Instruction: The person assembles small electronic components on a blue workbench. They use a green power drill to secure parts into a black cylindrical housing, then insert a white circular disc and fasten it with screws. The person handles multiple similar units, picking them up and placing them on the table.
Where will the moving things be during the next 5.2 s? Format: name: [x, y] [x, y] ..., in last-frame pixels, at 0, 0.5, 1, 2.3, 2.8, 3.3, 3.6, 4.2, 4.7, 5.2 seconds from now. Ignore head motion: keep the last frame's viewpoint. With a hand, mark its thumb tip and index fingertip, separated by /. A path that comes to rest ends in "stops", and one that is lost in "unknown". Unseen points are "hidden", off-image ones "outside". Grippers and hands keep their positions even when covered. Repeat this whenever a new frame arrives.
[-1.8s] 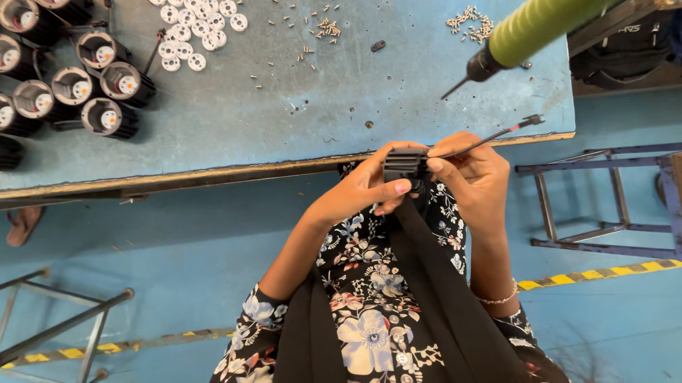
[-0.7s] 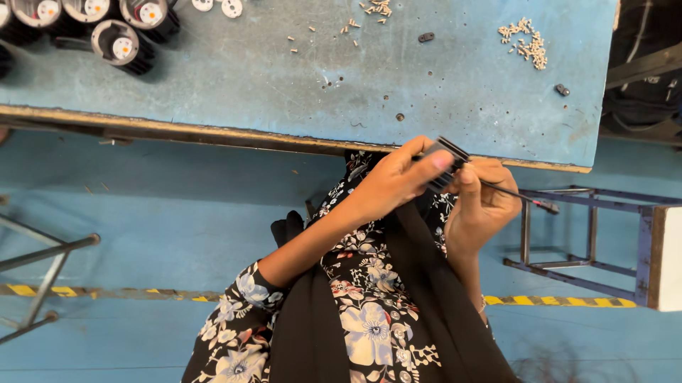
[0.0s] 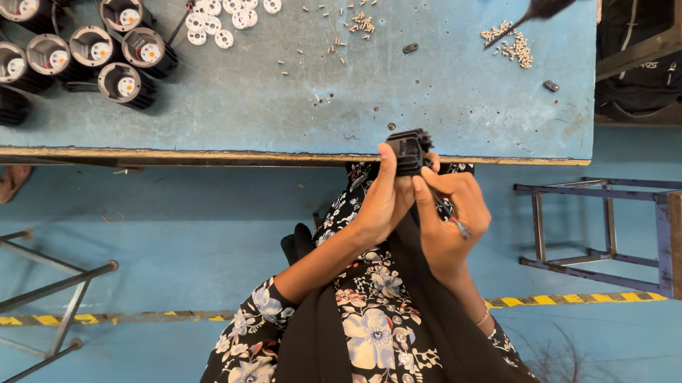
black finned housing with white LED disc and cable: [409, 152] [408, 141] [405, 106] [417, 99] [413, 100] [408, 104] [418, 106] [417, 109] [414, 108] [420, 110]
small black cable clamp: [410, 48] [410, 48] [410, 48] [418, 35] [429, 87] [420, 94] hidden hidden hidden hidden
left hand: [378, 151]/[425, 152] [378, 139]/[428, 144] [408, 113]/[412, 94] [418, 117]/[409, 82] [417, 118]/[406, 80] [419, 116]/[415, 85] [417, 114]/[417, 101] [413, 104]/[408, 101] stops
right hand: [418, 179]/[427, 172] [413, 168]/[412, 158] [412, 125]/[412, 118] [421, 42]/[426, 32] [433, 94]/[438, 83] [423, 99]/[430, 95] [430, 102]/[432, 97] [458, 90]/[454, 86] [533, 22]/[542, 21] [560, 22]/[559, 24]

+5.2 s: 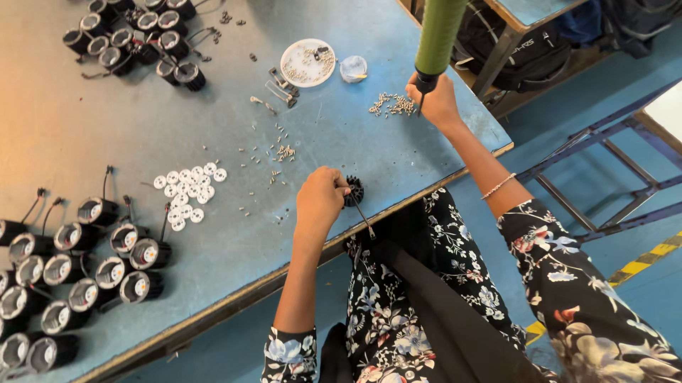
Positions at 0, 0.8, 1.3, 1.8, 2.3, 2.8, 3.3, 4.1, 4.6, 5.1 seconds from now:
green electric screwdriver: [439, 37] [369, 11] [370, 30] [429, 32] [428, 62] [416, 53] [402, 56] [381, 79] [351, 93] [335, 108]
small silver screw: hidden [356, 83] [346, 130] [376, 163] [393, 154] [386, 151] [370, 144] [334, 173] [318, 180] hidden
left hand: [344, 189]/[341, 192] [344, 188]/[340, 190] [341, 187]/[337, 188] [341, 188]/[334, 185] [341, 184]/[334, 182] [343, 184]/[337, 183] [341, 184]/[335, 182] stops
right hand: [409, 86]/[411, 87] [362, 88]/[360, 85] [347, 132]/[353, 128] [380, 165]/[382, 152] [401, 155]/[399, 144] [391, 151]/[391, 139] [395, 96]/[391, 78] [437, 61]/[376, 84] [388, 81]/[341, 96] [356, 98]/[327, 106]

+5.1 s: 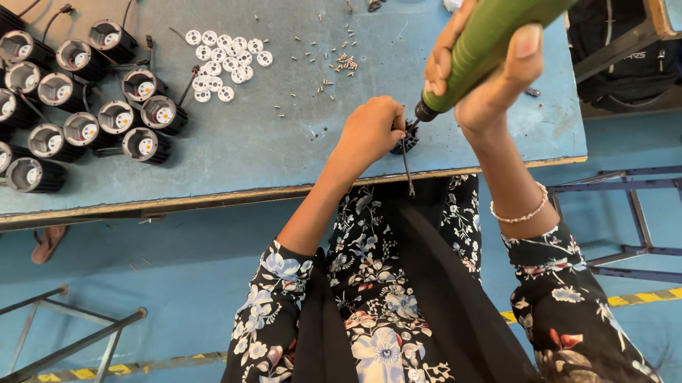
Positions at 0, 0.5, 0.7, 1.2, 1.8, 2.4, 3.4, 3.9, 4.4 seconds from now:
black finned housing with white LED disc and cable: [404, 137] [401, 138] [402, 135] [400, 129] [390, 139] stops
green electric screwdriver: [480, 45] [484, 45] [482, 43] [481, 43] [605, 38] outside [631, 58] [551, 55] [540, 58]
small silver screw: hidden hidden hidden hidden hidden hidden [421, 69] [408, 136] [408, 138]
left hand: [401, 135]/[394, 130] [401, 135]/[396, 132] [406, 134]/[400, 130] [404, 130]/[401, 127] [414, 109]/[413, 103] [450, 62]/[451, 58] [418, 67]/[407, 62] [406, 141]/[387, 119] [408, 141]/[391, 115]
right hand: [535, 41]/[461, 39] [527, 42]/[459, 37] [531, 26]/[459, 43] [510, 35]/[450, 45] outside/[590, 28] outside/[623, 59] outside/[598, 55] outside/[551, 56] [672, 64]/[538, 60]

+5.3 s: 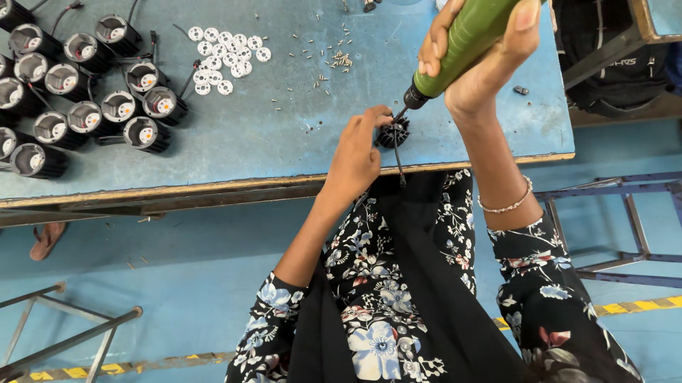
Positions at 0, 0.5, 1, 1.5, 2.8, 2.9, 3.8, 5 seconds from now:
green electric screwdriver: [469, 40] [475, 23] [458, 22] [476, 23] [469, 18] [464, 18] [445, 23] [475, 8]
left hand: [366, 152]/[385, 111] [397, 152]/[387, 102] [392, 150]/[386, 105] [395, 150]/[385, 108] [398, 151]/[385, 110] [397, 151]/[383, 110] [402, 153]/[381, 115] [385, 139]/[361, 111]
right hand: [540, 23]/[452, 24] [523, 17]/[449, 26] [495, 11]/[432, 27] [544, 14]/[456, 37] [435, 35]/[469, 24] [430, 34]/[458, 24] [428, 24]/[446, 21] outside

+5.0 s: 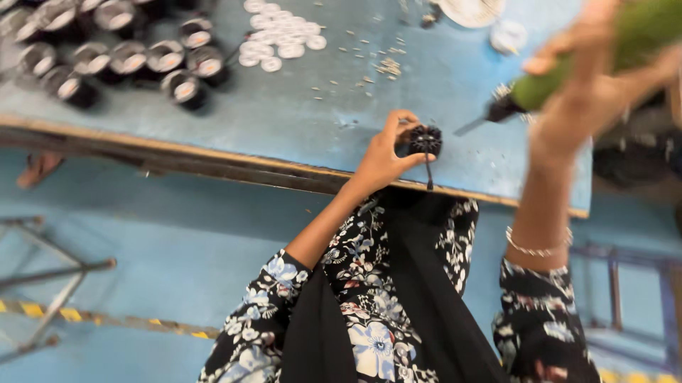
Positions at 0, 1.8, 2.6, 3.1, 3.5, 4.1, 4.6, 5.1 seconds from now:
green electric screwdriver: [597, 59] hidden hidden hidden outside stops
empty black finned housing with wires: hidden outside outside outside outside outside outside [292, 32]
right hand: [585, 21]/[623, 16] [225, 115]/[226, 108] [234, 119]/[234, 118] [236, 134]/[239, 135] [260, 103]/[259, 104] [390, 117]/[390, 137] [392, 114]/[385, 134] [372, 127]/[369, 138]

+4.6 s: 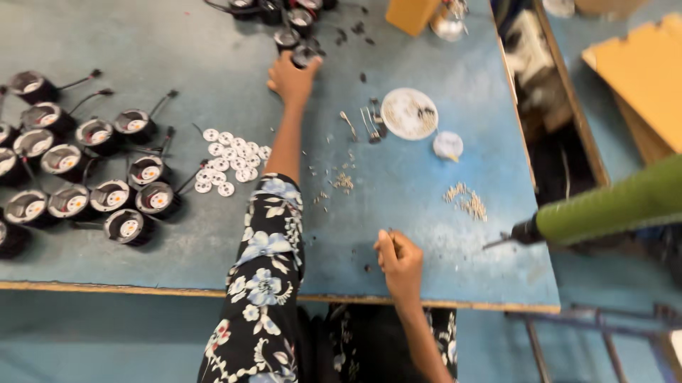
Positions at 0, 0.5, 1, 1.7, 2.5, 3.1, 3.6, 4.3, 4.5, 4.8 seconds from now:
empty black finned housing with wires: [306, 55] [299, 179] [387, 303] [386, 327] [407, 327] [407, 281] [406, 281] [409, 292] [410, 292] [397, 266]
left hand: [320, 59]/[296, 54] [278, 166]/[303, 160] [360, 291]/[396, 273] [401, 333]/[403, 320] [416, 346]/[424, 285] [412, 301]/[414, 252] [411, 279]/[403, 257] [404, 284]/[409, 276] [403, 284]/[407, 274] [394, 259]/[399, 251]
right hand: [383, 234]/[378, 251] [367, 248]/[363, 257] [387, 317]/[404, 305] [427, 340]/[432, 321] [425, 325]/[425, 316] [423, 275]/[421, 269] [420, 277]/[424, 267] [422, 283]/[420, 276] [407, 310]/[420, 278] [390, 280]/[407, 250]

